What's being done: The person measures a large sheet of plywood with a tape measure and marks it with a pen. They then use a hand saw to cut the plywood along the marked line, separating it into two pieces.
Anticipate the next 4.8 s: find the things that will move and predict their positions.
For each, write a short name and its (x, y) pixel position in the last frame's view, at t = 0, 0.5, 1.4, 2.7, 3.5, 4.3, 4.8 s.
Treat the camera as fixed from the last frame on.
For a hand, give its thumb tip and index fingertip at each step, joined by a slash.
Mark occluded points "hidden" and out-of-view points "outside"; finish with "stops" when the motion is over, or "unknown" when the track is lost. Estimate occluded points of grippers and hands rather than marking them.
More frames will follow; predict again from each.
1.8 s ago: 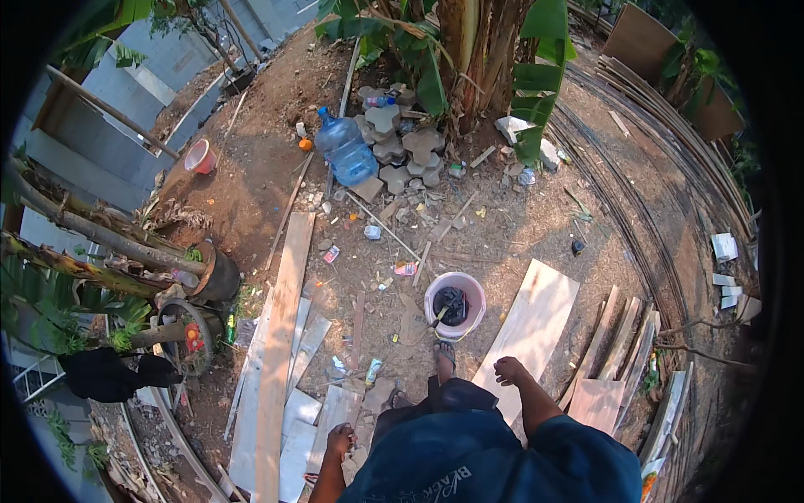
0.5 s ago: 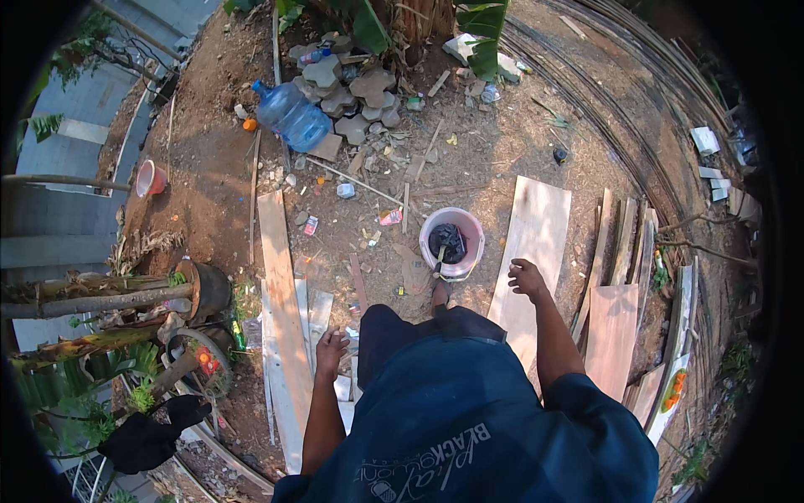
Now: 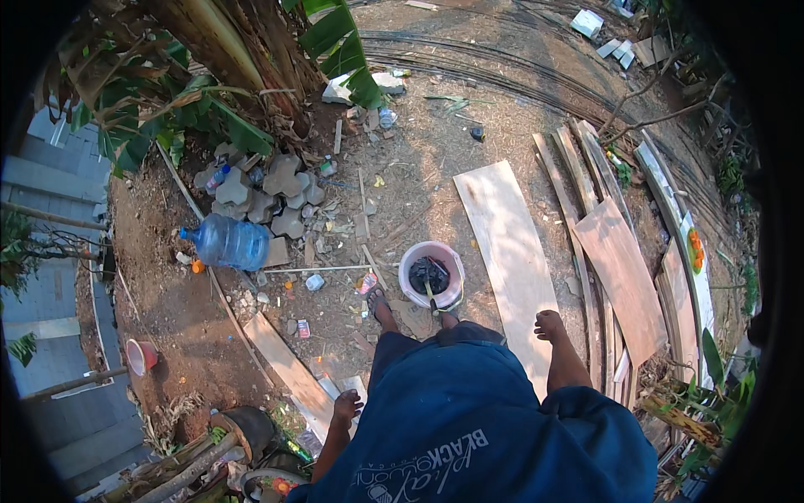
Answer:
yellow and black tape measure: (477, 132) (477, 132) (477, 132) (477, 132) (477, 132) (452, 125) (425, 86)
left hand: (355, 389)/(356, 388) (272, 304)/(275, 305) (320, 219)/(318, 217) (379, 53)/(381, 58) (395, 101)/(396, 99) (391, 94)/(396, 93) (418, 80)/(426, 83)
right hand: (535, 316)/(534, 316) (460, 318)/(463, 312) (470, 189)/(473, 189) (468, 138)/(472, 143) (458, 136)/(460, 144) (440, 135)/(452, 142) (419, 89)/(414, 101)

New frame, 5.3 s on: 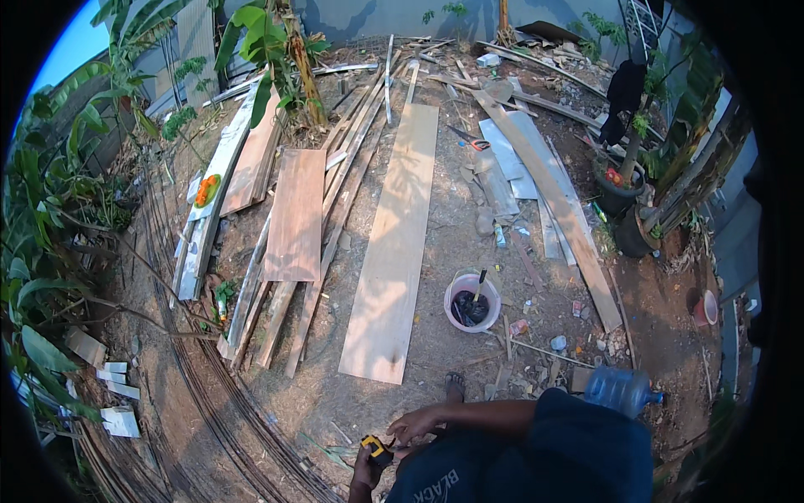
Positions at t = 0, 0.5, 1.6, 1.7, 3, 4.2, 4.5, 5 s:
yellow and black tape measure: (376, 449) (370, 461) hidden hidden (428, 334) (461, 164) (447, 156) (428, 143)
white marker pen with red ends: hidden hidden hidden hidden (494, 324) (470, 164) (455, 156) (429, 144)
left hand: (366, 445)/(375, 440) (366, 452)/(376, 457) (373, 431)/(369, 439) (370, 431)/(367, 439) (424, 334)/(424, 334) (458, 176)/(469, 192) (449, 172)/(455, 179) (428, 162)/(430, 171)
right hand: (400, 444)/(390, 435) (545, 360)/(548, 360) (455, 339)/(455, 336) (455, 338)/(454, 334) (496, 332)/(496, 337) (464, 167)/(461, 171) (449, 157)/(449, 167) (432, 141)/(427, 154)

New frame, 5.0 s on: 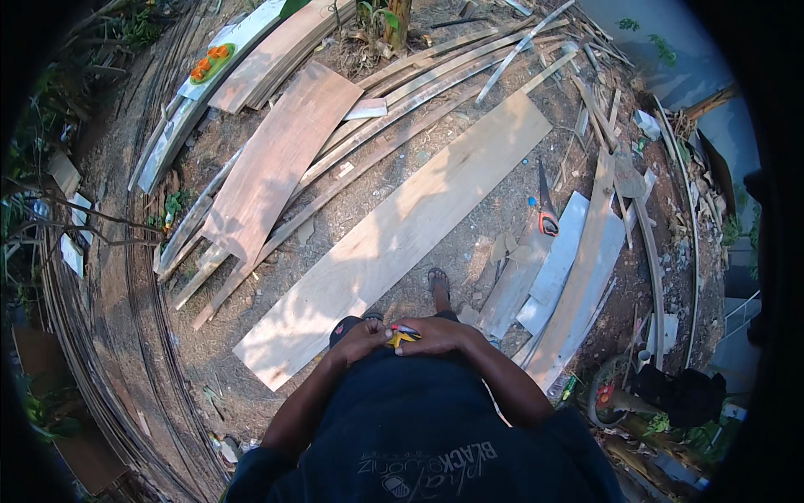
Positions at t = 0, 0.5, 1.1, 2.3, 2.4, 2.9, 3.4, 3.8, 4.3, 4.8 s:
yellow and black tape measure: (400, 338) (540, 266) (470, 250) (326, 264) (319, 268) (294, 290) (286, 297) (291, 296) (331, 277) (379, 256)
white marker pen with red ends: (406, 331) (536, 259) hidden hidden hidden hidden hidden hidden hidden hidden
left hand: (391, 333)/(388, 337) (281, 356)/(295, 352) (397, 400)/(399, 400) (381, 440)/(384, 435) (360, 445)/(363, 441) (410, 434)/(416, 431) (407, 446)/(414, 445) (405, 439)/(410, 437) (365, 419)/(364, 417) (392, 410)/(396, 405)
right hand: (398, 353)/(395, 330) (544, 277)/(524, 262) (464, 261)/(465, 252) (316, 282)/(326, 267) (311, 284)/(318, 265) (288, 303)/(295, 287) (281, 308)/(287, 294) (285, 307)/(293, 292) (294, 281)/(303, 273) (305, 271)/(315, 267)

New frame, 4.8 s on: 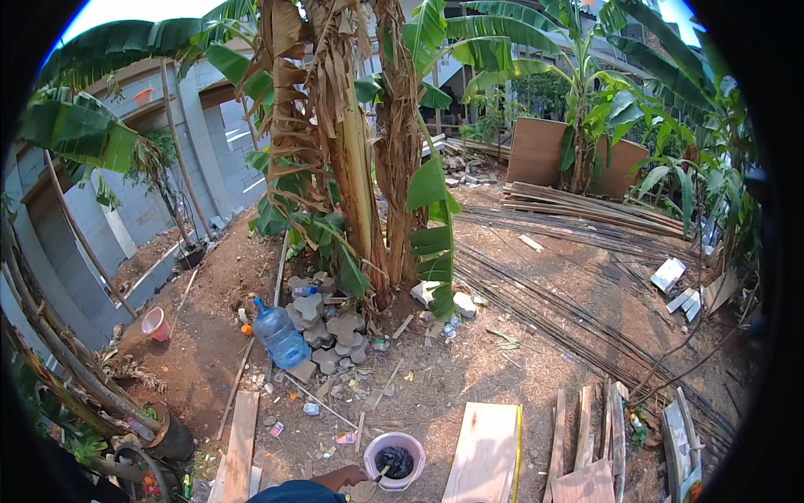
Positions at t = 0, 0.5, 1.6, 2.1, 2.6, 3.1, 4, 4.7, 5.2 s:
left hand: (369, 479)/(366, 480) (389, 477)/(389, 475) outside unknown

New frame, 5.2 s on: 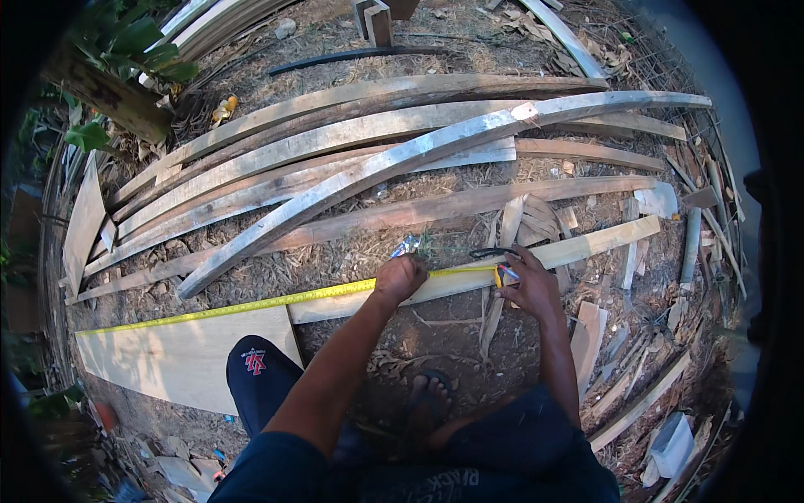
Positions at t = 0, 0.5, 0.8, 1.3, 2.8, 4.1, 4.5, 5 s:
yellow and black tape measure: (506, 274) (507, 277) (507, 278) (509, 278) (503, 274) (374, 378) (412, 364) (435, 356)
white marker pen with red ends: (509, 272) (483, 285) (468, 294) (470, 292) (495, 299) (371, 376) (414, 361) (433, 356)
left hand: (425, 271)/(417, 270) (421, 272)/(415, 272) (424, 273)/(417, 271) (425, 273)/(418, 271) (428, 273)/(423, 269) (278, 378)/(274, 378) (287, 370)/(284, 371) (288, 364)/(284, 367)
right hand: (502, 288)/(510, 257) (466, 282)/(467, 281) (451, 286)/(454, 279) (451, 284)/(453, 279) (490, 285)/(497, 261) (364, 395)/(368, 376) (404, 383)/(399, 366) (430, 374)/(424, 355)

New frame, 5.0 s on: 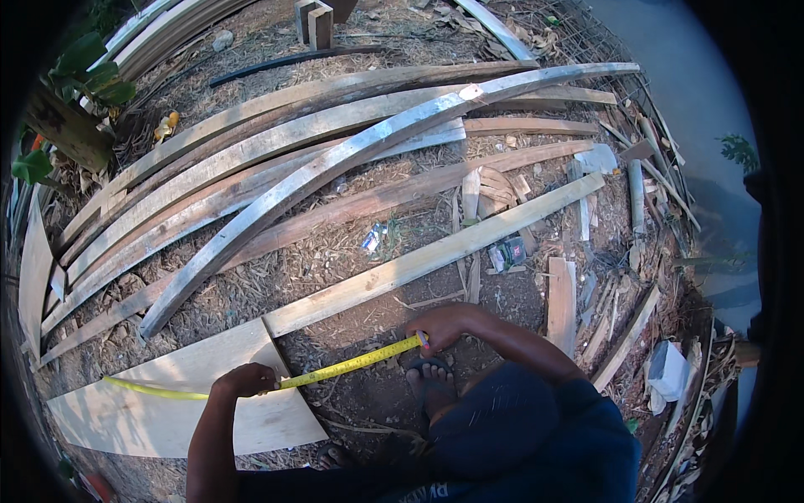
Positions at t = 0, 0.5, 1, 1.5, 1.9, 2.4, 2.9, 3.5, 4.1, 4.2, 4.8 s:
yellow and black tape measure: (425, 338) (456, 324) (450, 271) (464, 241) (456, 235) (456, 241) (455, 241) (453, 243) stops
white marker pen with red ends: (425, 338) (459, 323) (453, 272) (464, 246) (451, 238) (451, 244) (450, 243) (451, 248) (447, 248) stops
left hand: (275, 385)/(271, 389) (308, 380)/(304, 375) (276, 316)/(277, 310) (264, 323)/(261, 318) (262, 323)/(258, 319) stops
right hand: (427, 356)/(414, 340) (456, 340)/(448, 324) (448, 284)/(444, 266) (463, 250)/(452, 234) (451, 238)/(445, 229) (451, 242)/(446, 232) stops

